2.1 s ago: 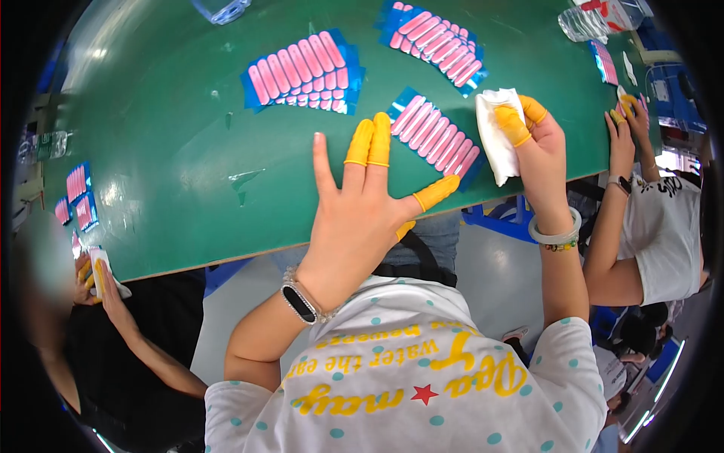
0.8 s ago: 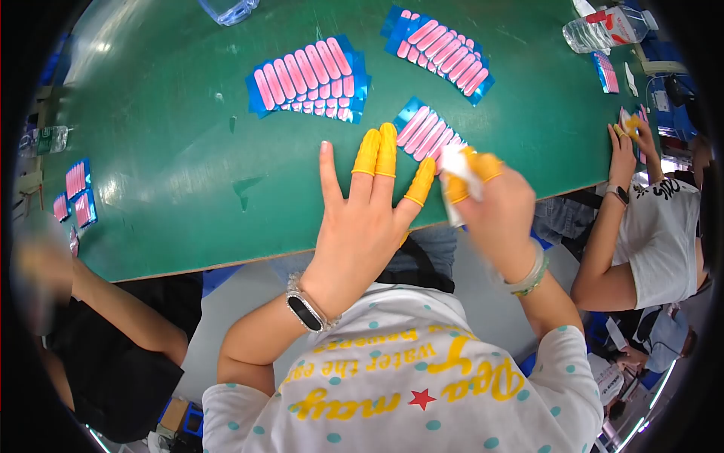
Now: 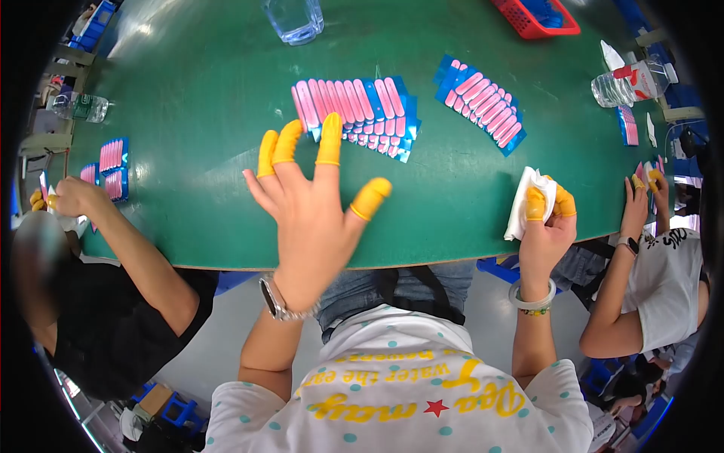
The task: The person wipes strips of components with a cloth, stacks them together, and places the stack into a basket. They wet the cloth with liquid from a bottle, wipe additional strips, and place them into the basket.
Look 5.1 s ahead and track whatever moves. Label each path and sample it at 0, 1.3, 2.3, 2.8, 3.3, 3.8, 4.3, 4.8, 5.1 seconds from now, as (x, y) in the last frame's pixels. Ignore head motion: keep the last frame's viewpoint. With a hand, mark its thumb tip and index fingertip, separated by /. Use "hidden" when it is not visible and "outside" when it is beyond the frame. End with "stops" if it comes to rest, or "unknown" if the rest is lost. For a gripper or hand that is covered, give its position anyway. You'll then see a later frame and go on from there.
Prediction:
white folded cloth: (527, 202) (519, 203) (467, 127) (363, 72) (396, 91) (422, 67) (464, 110) (563, 189) (503, 190)
stack of blue strips with pink pieces: (376, 118) (390, 130) (340, 141) (352, 135) (355, 130) stops
blue strip with pink pieces: (337, 102) hidden (333, 149) (349, 139) (355, 130) stops
blue strip with pink pieces: (486, 108) (486, 108) hidden hidden hidden hidden hidden (483, 128) (461, 202)
left hand: (385, 200)/(347, 131) (365, 152)/(433, 90) (271, 120)/(245, 41) (275, 121)/(265, 58) (314, 151)/(283, 61) (271, 115)/(255, 45) (304, 96)/(322, 33) (482, 207)/(494, 149) (440, 285)/(472, 236)
right hand: (529, 197)/(543, 181) (521, 201)/(534, 184) (462, 97)/(440, 83) (353, 57)/(343, 58) (372, 78)/(362, 86) (425, 49)/(396, 55) (482, 86)/(452, 79) (577, 174)/(568, 162) (512, 178)/(516, 156)

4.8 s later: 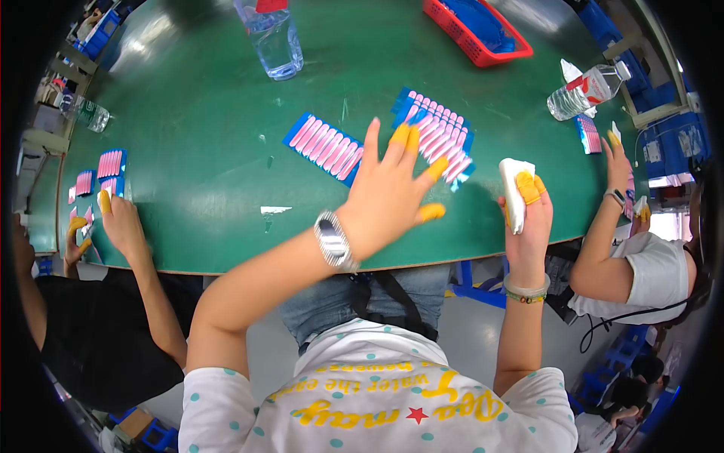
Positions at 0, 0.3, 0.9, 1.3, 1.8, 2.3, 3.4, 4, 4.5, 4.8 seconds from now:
white folded cloth: (514, 193) (452, 194) (405, 194) (425, 176) (406, 200) (401, 205) (429, 213) (447, 228) (466, 228) (453, 243)
blue strip with pink pieces: (437, 147) (418, 211) (396, 202) (415, 208) (397, 203) (405, 180) (410, 199) (422, 200) (427, 204) (427, 203)
left hand: (436, 213)/(443, 162) (403, 288)/(428, 238) (397, 257)/(416, 245) (402, 261)/(433, 240) (401, 259)/(422, 243) (399, 258)/(430, 242) (400, 263)/(414, 216) (395, 255)/(426, 221) (392, 251)/(426, 223) unknown
right hand: (525, 177)/(516, 168) (459, 183)/(462, 164) (403, 202)/(416, 200) (420, 177)/(432, 169) (411, 200)/(422, 195) (410, 202)/(417, 189) (427, 212)/(437, 195) (446, 230)/(458, 213) (462, 229)/(474, 215) (449, 244)/(460, 226)

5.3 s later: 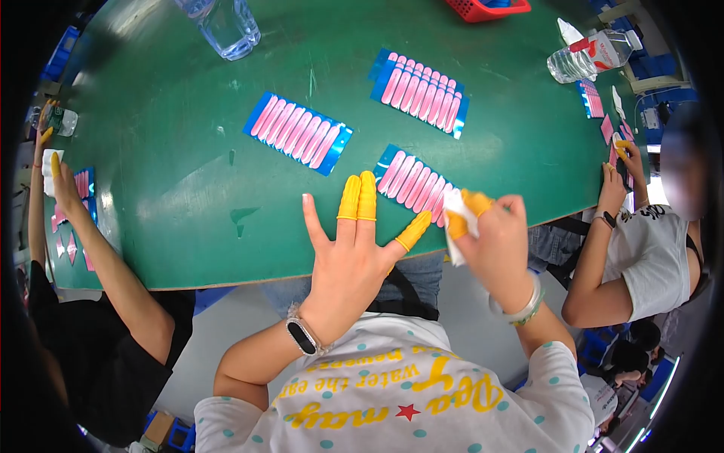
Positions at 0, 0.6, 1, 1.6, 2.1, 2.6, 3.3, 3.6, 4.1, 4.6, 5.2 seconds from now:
white folded cloth: (457, 221) (446, 255) (457, 218) (475, 204) (414, 146) (401, 154) (395, 181) (394, 180) (413, 153) (420, 150) (428, 167)
blue strip with pink pieces: (416, 186) (421, 187) (281, 122) (291, 126) stops
blue strip with pink pieces: (421, 100) (421, 100) (421, 100) (424, 109) (413, 182) (409, 186) (397, 144) (396, 145) (406, 177) stops
left hand: (386, 247)/(424, 216) (401, 256)/(422, 215) (314, 203)/(286, 150) (431, 187)/(414, 135) (407, 260)/(431, 216) (397, 253)/(417, 225) (394, 250)/(421, 222) (396, 249)/(419, 223) (397, 250)/(414, 226) (398, 250)/(417, 224) (398, 248)/(420, 223)
right hand: (450, 224)/(460, 204) (441, 253)/(446, 230) (456, 208)/(461, 193) (477, 196)/(486, 179) (414, 154)/(417, 124) (400, 156)/(408, 138) (402, 176)/(411, 160) (404, 173)/(417, 156) (409, 171)/(420, 159) (408, 167)/(422, 151) (421, 178)/(423, 158)

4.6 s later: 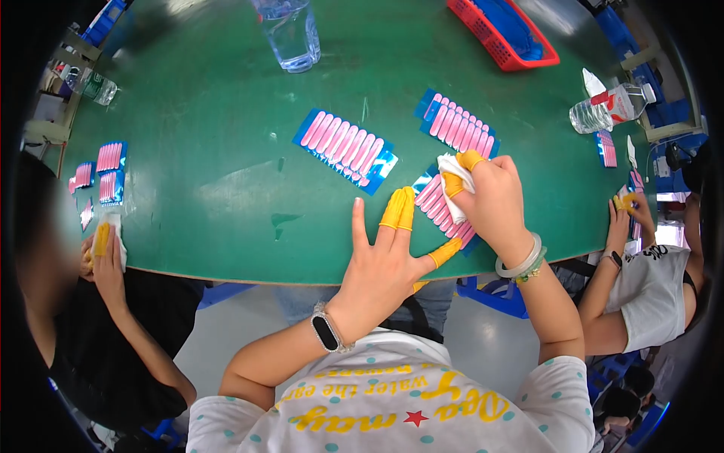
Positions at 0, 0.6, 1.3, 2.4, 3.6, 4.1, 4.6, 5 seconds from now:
white folded cloth: (454, 185) (460, 200) (454, 227) (481, 224) (491, 247) (510, 231) (478, 198) (421, 197)
blue strip with pink pieces: (441, 210) (439, 205) (435, 194) (445, 204) (339, 139) (342, 149) stops
blue strip with pink pieces: (462, 133) (462, 133) (462, 133) (462, 133) (462, 133) (466, 134) (437, 204) (406, 194)
left hand: (422, 271)/(442, 250) (422, 269)/(446, 249) (419, 271)/(442, 252) (422, 276)/(442, 230) (371, 228)/(347, 169) (459, 203)/(459, 149) (428, 293)/(459, 244) (414, 278)/(436, 249)
right hand: (442, 198)/(456, 185) (453, 209)/(457, 191) (453, 219)/(461, 198) (471, 226)/(480, 210) (487, 238)/(494, 228) (511, 224)/(520, 215) (480, 196)/(483, 164) (426, 194)/(438, 182)

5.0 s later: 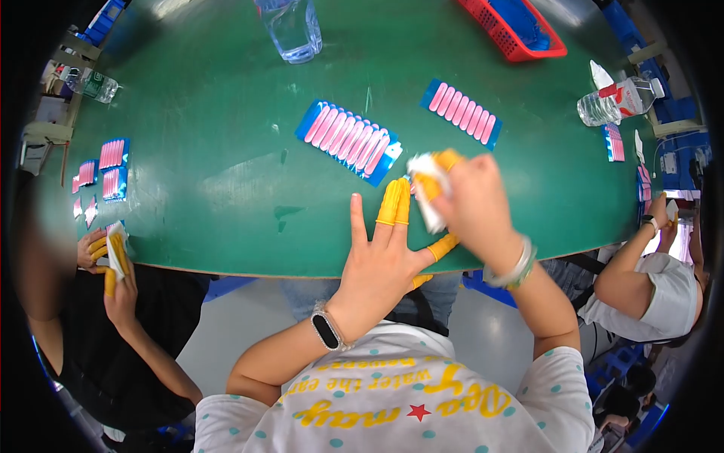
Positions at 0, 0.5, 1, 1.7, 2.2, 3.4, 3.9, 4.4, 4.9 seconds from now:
white folded cloth: (427, 189) (434, 175) (423, 192) (421, 189) (449, 171) (488, 203) (502, 216) (512, 223) (466, 181)
blue strip with pink pieces: (412, 186) (429, 200) (428, 185) (427, 163) (434, 194) (444, 194) (346, 137) stops
blue strip with pink pieces: (462, 113) (462, 113) (462, 113) (462, 113) (462, 113) (462, 113) (462, 113) (468, 114) (459, 218)
left hand: (420, 272)/(442, 242) (413, 263)/(438, 242) (413, 254)/(443, 238) (416, 255)/(435, 237) (412, 254)/(457, 232) (414, 258)/(432, 204) (352, 204)/(327, 151) (470, 183)/(474, 133) (432, 281)/(459, 243)
right hand: (431, 186)/(443, 174) (428, 181)/(442, 171) (427, 183)/(441, 178) (431, 190)/(430, 164) (445, 187)/(454, 175) (478, 210)/(492, 194) (502, 210)/(509, 201) (514, 218)/(525, 205) (466, 180)/(472, 157)

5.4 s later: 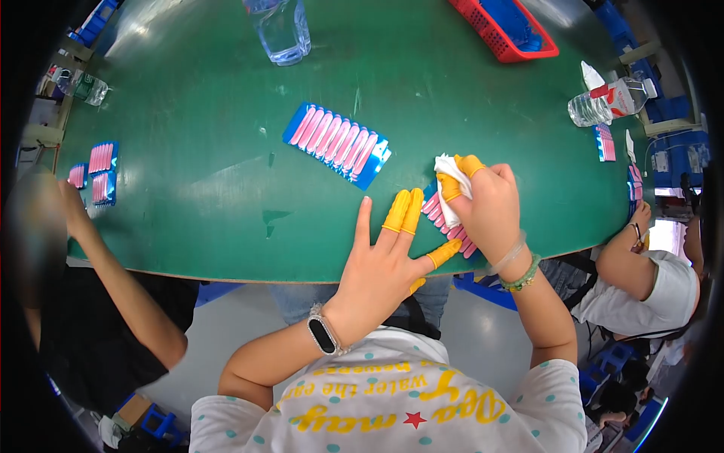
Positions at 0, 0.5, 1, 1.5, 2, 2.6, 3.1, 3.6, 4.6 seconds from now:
white folded cloth: (451, 187) (436, 205) (452, 200) (474, 188) (450, 207) (481, 222) (492, 162) (481, 152) (481, 152)
blue strip with pink pieces: (448, 223) (426, 205) (445, 219) (455, 216) (440, 198) (455, 210) (345, 140) (332, 135) (336, 148)
left hand: (417, 277)/(437, 251) (417, 269)/(438, 251) (421, 275)/(438, 260) (423, 280)/(451, 255) (418, 278)/(447, 258) (427, 278)/(454, 235) (370, 232)/(352, 169) (299, 173)/(317, 93) (295, 166)/(311, 116)
right hand: (444, 185)/(456, 170) (440, 203)/(450, 191) (453, 199)/(465, 188) (469, 190)/(484, 186) (459, 212)/(473, 201) (476, 237)/(487, 220) (486, 168)/(510, 137) (357, 202)/(370, 96) (361, 186)/(370, 132)

